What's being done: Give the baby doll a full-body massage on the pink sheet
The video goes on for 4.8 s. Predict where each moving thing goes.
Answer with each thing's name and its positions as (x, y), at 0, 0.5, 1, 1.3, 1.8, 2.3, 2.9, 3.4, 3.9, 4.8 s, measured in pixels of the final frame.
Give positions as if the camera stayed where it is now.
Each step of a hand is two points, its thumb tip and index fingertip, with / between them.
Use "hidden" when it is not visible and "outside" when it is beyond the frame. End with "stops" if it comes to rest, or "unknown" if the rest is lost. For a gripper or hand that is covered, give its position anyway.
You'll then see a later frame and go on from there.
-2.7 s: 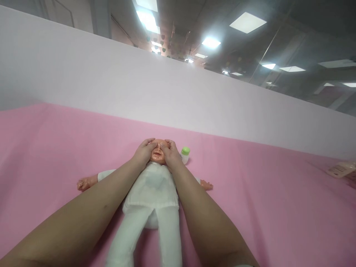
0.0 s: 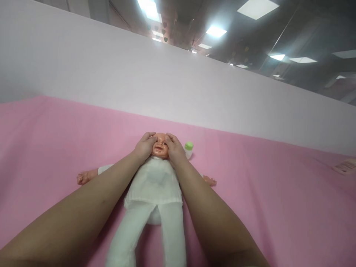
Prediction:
baby doll in white clothes: (155, 187) (155, 186) (155, 188) (154, 187) (155, 186) (155, 188) (155, 187) (154, 186) (154, 185) (153, 180)
right hand: (165, 137)/(165, 134) (167, 143)/(167, 133) (161, 140)/(167, 135) (164, 137)/(167, 134) (166, 143)/(174, 130) (160, 140)/(166, 133) (167, 141)/(168, 134) (166, 142)/(168, 136) (167, 139)/(166, 139) unknown

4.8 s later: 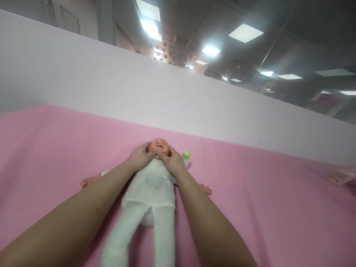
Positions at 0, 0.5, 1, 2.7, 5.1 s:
left hand: (158, 150)/(155, 145) (158, 150)/(157, 146) (152, 144)/(153, 143) (160, 154)/(157, 146) (159, 152)/(156, 145)

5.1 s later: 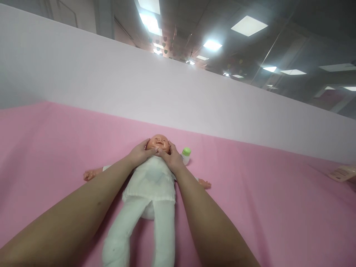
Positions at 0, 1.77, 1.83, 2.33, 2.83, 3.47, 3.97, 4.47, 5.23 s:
baby doll in white clothes: (151, 184) (151, 184) (151, 184) (151, 184) (151, 184) (152, 184) (152, 185) (154, 192) (154, 192)
left hand: (159, 149)/(156, 142) (160, 149)/(158, 142) (160, 149)/(158, 142) (155, 141)/(157, 142) (160, 148)/(156, 142) unknown
right hand: (159, 150)/(169, 141) (157, 151)/(169, 142) (157, 151)/(169, 141) (165, 146)/(166, 140) (160, 149)/(167, 143) (162, 149)/(167, 142) (166, 147)/(167, 141) (183, 161)/(185, 146) (185, 161)/(179, 148)

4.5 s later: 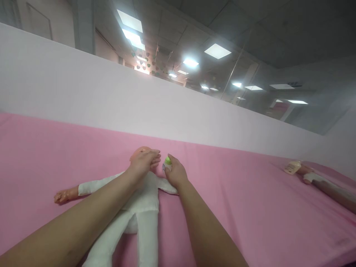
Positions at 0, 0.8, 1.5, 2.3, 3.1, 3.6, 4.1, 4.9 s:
baby doll in white clothes: (142, 199) (142, 199) (142, 199) (142, 199) (142, 199) (142, 199) (142, 199) (133, 190)
left hand: (160, 151)/(160, 153) (154, 157)/(160, 163) unknown
right hand: (167, 169)/(168, 154) (168, 169)/(163, 157) (131, 178)/(135, 156) (125, 182)/(136, 156) (126, 184)/(139, 152) (100, 219)/(124, 165) (120, 189)/(139, 159) (129, 233)/(119, 209)

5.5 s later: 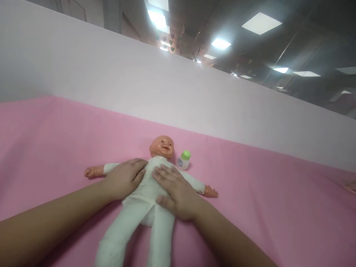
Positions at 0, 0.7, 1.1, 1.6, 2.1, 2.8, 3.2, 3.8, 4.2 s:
baby doll in white clothes: (149, 189) (156, 190) (157, 194) (153, 193) (154, 183) (154, 191) (153, 183) (155, 192) (150, 190)
left hand: (149, 173)/(152, 166) (169, 265)/(189, 235) (164, 216)/(177, 187) (147, 165)/(153, 161) (148, 166)/(150, 167) (149, 169)/(153, 165) (166, 251)/(185, 222) (152, 170)/(155, 161) (148, 164)/(153, 166)
right hand: (155, 201)/(152, 175) (174, 178)/(169, 167) (172, 180)/(165, 170) (174, 180)/(165, 168) (128, 249)/(126, 205) (176, 177)/(170, 169) (174, 177)/(170, 169) (177, 178)/(169, 171) (139, 246)/(123, 234)

